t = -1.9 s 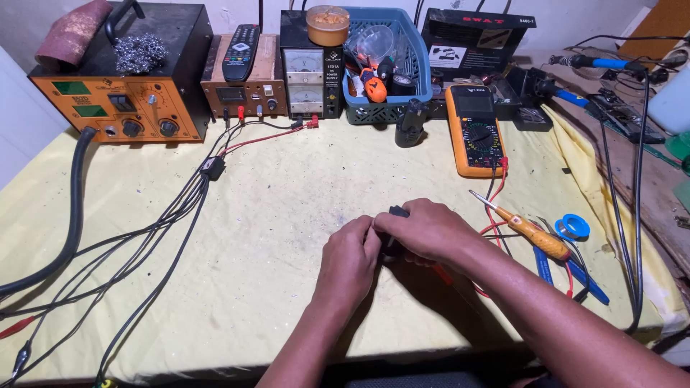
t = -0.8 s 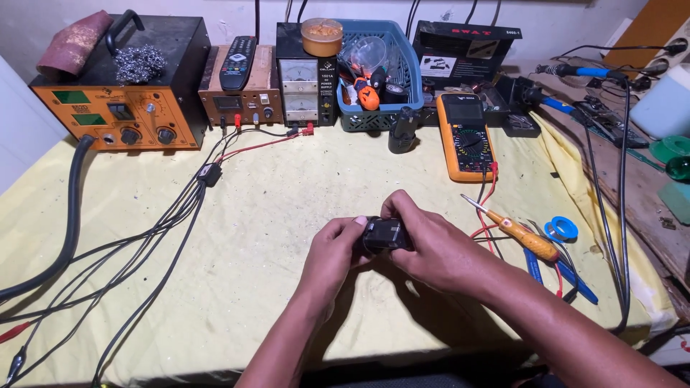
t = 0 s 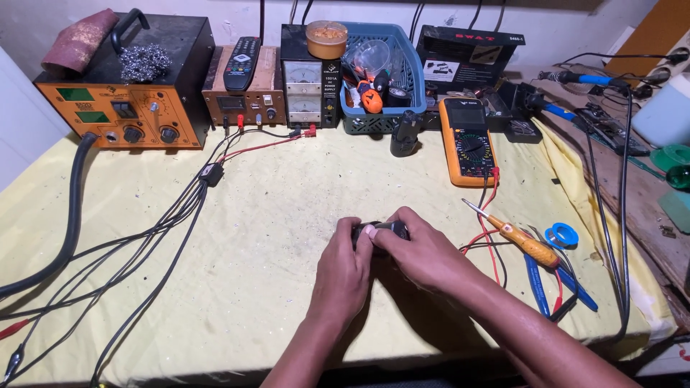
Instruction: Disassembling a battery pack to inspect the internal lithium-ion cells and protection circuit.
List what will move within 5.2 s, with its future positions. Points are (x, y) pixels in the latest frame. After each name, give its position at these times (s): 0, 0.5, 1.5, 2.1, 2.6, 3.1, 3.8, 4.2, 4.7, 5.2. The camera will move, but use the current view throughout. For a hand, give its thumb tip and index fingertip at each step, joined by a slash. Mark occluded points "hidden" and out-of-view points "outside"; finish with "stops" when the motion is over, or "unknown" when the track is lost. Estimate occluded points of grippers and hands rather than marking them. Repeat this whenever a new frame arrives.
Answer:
black battery pack housing: (363, 232) (378, 229) (375, 229) (349, 231) (348, 239) (367, 242) (359, 249) (365, 241) (367, 243) (370, 218)
black battery end cap: (395, 231) (396, 226) (390, 232) (365, 235) (364, 241) (376, 260) (368, 279) (377, 266) (388, 249) (400, 232)
left hand: (367, 227)/(365, 226) (371, 238)/(375, 235) (360, 211)/(370, 208) (326, 214)/(351, 212) (330, 215)/(361, 227) (374, 206)/(372, 241) (407, 262)/(382, 270) (389, 251)/(373, 244) (380, 253)/(375, 235) (397, 217)/(383, 208)
right hand: (373, 226)/(386, 242) (380, 230)/(394, 245) (377, 206)/(386, 231) (368, 250)/(362, 249) (375, 249)/(369, 260) (382, 235)/(370, 241) (379, 254)/(378, 266) (382, 242)/(378, 255) (385, 243)/(382, 258) (393, 256)/(377, 213)

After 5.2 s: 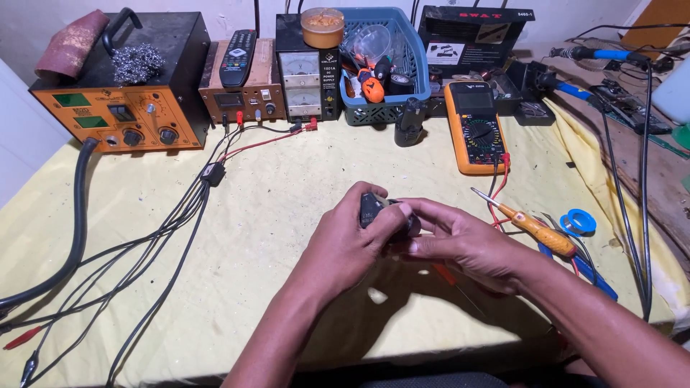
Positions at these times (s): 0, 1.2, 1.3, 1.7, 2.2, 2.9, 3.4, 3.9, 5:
black battery pack housing: (375, 211) (386, 189) (389, 195) (389, 202) (382, 208) (369, 208) (373, 214) stops
black battery end cap: (408, 225) (404, 214) (406, 217) (406, 220) (405, 223) (392, 215) (394, 214) (397, 209) (391, 219)
left hand: (404, 211)/(389, 201) (399, 207)/(384, 185) (400, 213)/(385, 187) (394, 221)/(382, 198) (402, 227)/(377, 217) (396, 222)/(363, 188) (399, 225)/(377, 196) (396, 219)/(380, 199) (402, 215)/(377, 178)
right hand: (400, 250)/(383, 205) (417, 217)/(384, 194) (420, 217)/(390, 194) (421, 219)/(392, 201) (418, 210)/(386, 210) (404, 216)/(380, 199) (392, 225)/(378, 199) (395, 219)/(379, 200) (399, 219)/(397, 218)

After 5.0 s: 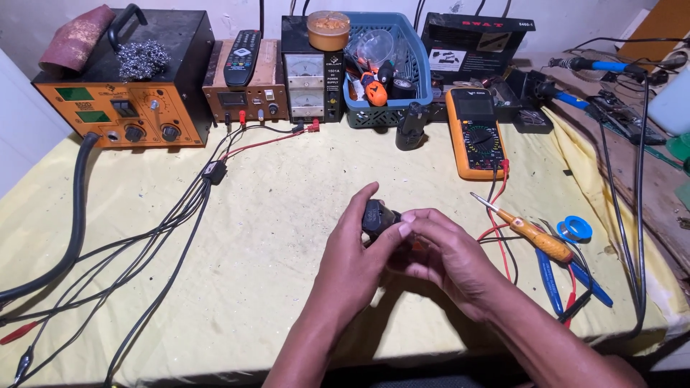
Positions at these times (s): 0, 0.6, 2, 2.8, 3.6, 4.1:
black battery pack housing: (375, 219) (370, 236) (369, 242) (375, 226) (396, 239) (393, 233)
black battery end cap: (394, 223) (395, 234) (389, 232) (414, 227) (417, 222) (414, 216)
left hand: (406, 219)/(380, 183) (399, 247)/(391, 214) (392, 249)/(378, 248) (404, 246)/(391, 227) (419, 240)/(403, 248) (416, 232)/(400, 245)
right hand: (401, 224)/(400, 223) (396, 221)/(388, 237) (396, 241)/(392, 253) (412, 187)/(385, 229) (412, 201)/(413, 217) (409, 195)/(405, 210)

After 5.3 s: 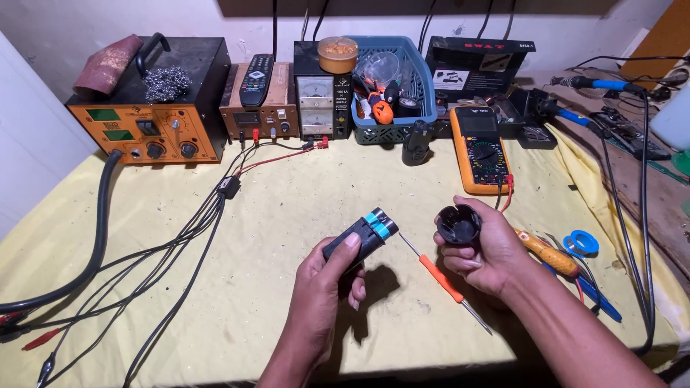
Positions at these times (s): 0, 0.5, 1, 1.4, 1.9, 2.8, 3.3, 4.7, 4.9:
black battery pack housing: (351, 244) (356, 245) (353, 249) (350, 254) (355, 259) (345, 252) (347, 255) stops
black battery end cap: (458, 225) (458, 232) (453, 226) (446, 233) (446, 237) (400, 242) (391, 252) stops
blue lithium-ion cell bundle: (378, 225) (384, 227) (365, 215) (360, 217) (366, 224) (346, 234) (350, 240) stops
left hand: (356, 237)/(356, 251) (359, 239)/(361, 254) (339, 234)/(359, 239) (329, 234)/(365, 239) (332, 241)/(375, 245) (368, 256)/(354, 229) (363, 264)/(350, 239) (363, 264)/(339, 239) (364, 264)/(339, 240)
right hand: (453, 198)/(444, 223) (453, 207)/(444, 232) (461, 197)/(431, 212) (458, 198)/(409, 201) (454, 200)/(404, 206) (395, 263)/(401, 225) (387, 266)/(396, 238) (386, 279)/(401, 242) (387, 280)/(401, 242)

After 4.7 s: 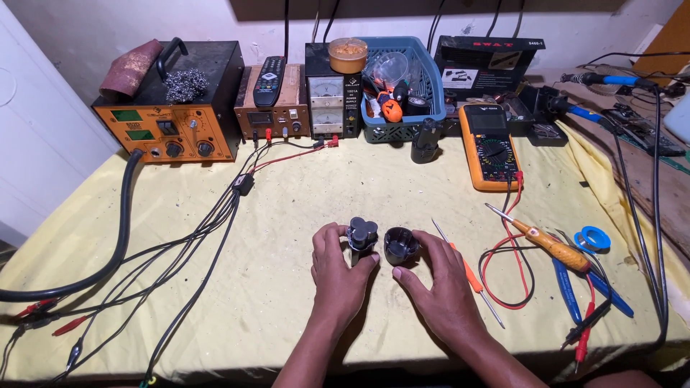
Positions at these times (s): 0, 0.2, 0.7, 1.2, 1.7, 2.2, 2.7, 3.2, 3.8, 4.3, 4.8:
black battery pack housing: (361, 249) (361, 249) (362, 250) (357, 249) (360, 243) (360, 241) (362, 231) (356, 222) (350, 227) stops
blue lithium-ion cell bundle: (362, 232) (363, 232) (363, 232) (375, 234) (388, 234) (390, 236) (396, 230) (380, 241) (366, 241) stops
left hand: (374, 256)/(350, 233) (375, 256)/(350, 233) (374, 257)/(355, 236) (377, 259)/(365, 227) (374, 264)/(353, 216) (361, 252)/(353, 225) (360, 234)/(343, 210) (342, 214)/(352, 208) (330, 221)/(355, 239) (328, 217)/(357, 230) (326, 217)/(356, 229)
right hand: (398, 271)/(412, 235) (398, 271)/(412, 235) (398, 271)/(413, 235) (411, 259)/(415, 225) (388, 237)/(385, 226) (392, 236)/(386, 229) (398, 230)/(391, 225) (364, 252)/(379, 242) (354, 249)/(373, 251) stops

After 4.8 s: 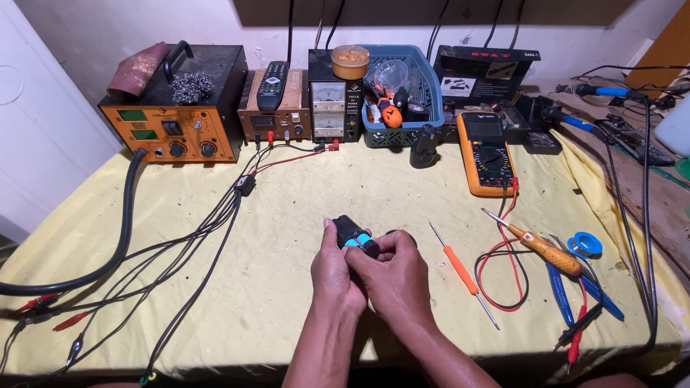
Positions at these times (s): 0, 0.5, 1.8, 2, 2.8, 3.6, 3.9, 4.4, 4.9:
black battery pack housing: (346, 230) (342, 229) (329, 227) (327, 228) (322, 227) (303, 218) (305, 226) (312, 222) (320, 219)
blue lithium-ion cell bundle: (361, 244) (358, 243) (349, 246) (347, 247) (344, 246) (350, 250) (357, 246) (360, 242) (356, 236)
left hand: (326, 219)/(355, 231) (323, 219)/(352, 230) (310, 215)/(340, 228) (308, 216)/(340, 230) (304, 219)/(336, 228) (279, 206)/(301, 210) (275, 216)/(299, 214) (282, 214)/(306, 213) (296, 209)/(329, 211)
right hand: (351, 253)/(372, 255) (346, 253)/(369, 255) (341, 260)/(365, 262) (339, 260)/(363, 263) (338, 263)/(363, 266) (346, 264)/(369, 271) (354, 255)/(374, 265) (359, 250)/(378, 261) (355, 247)/(375, 251)

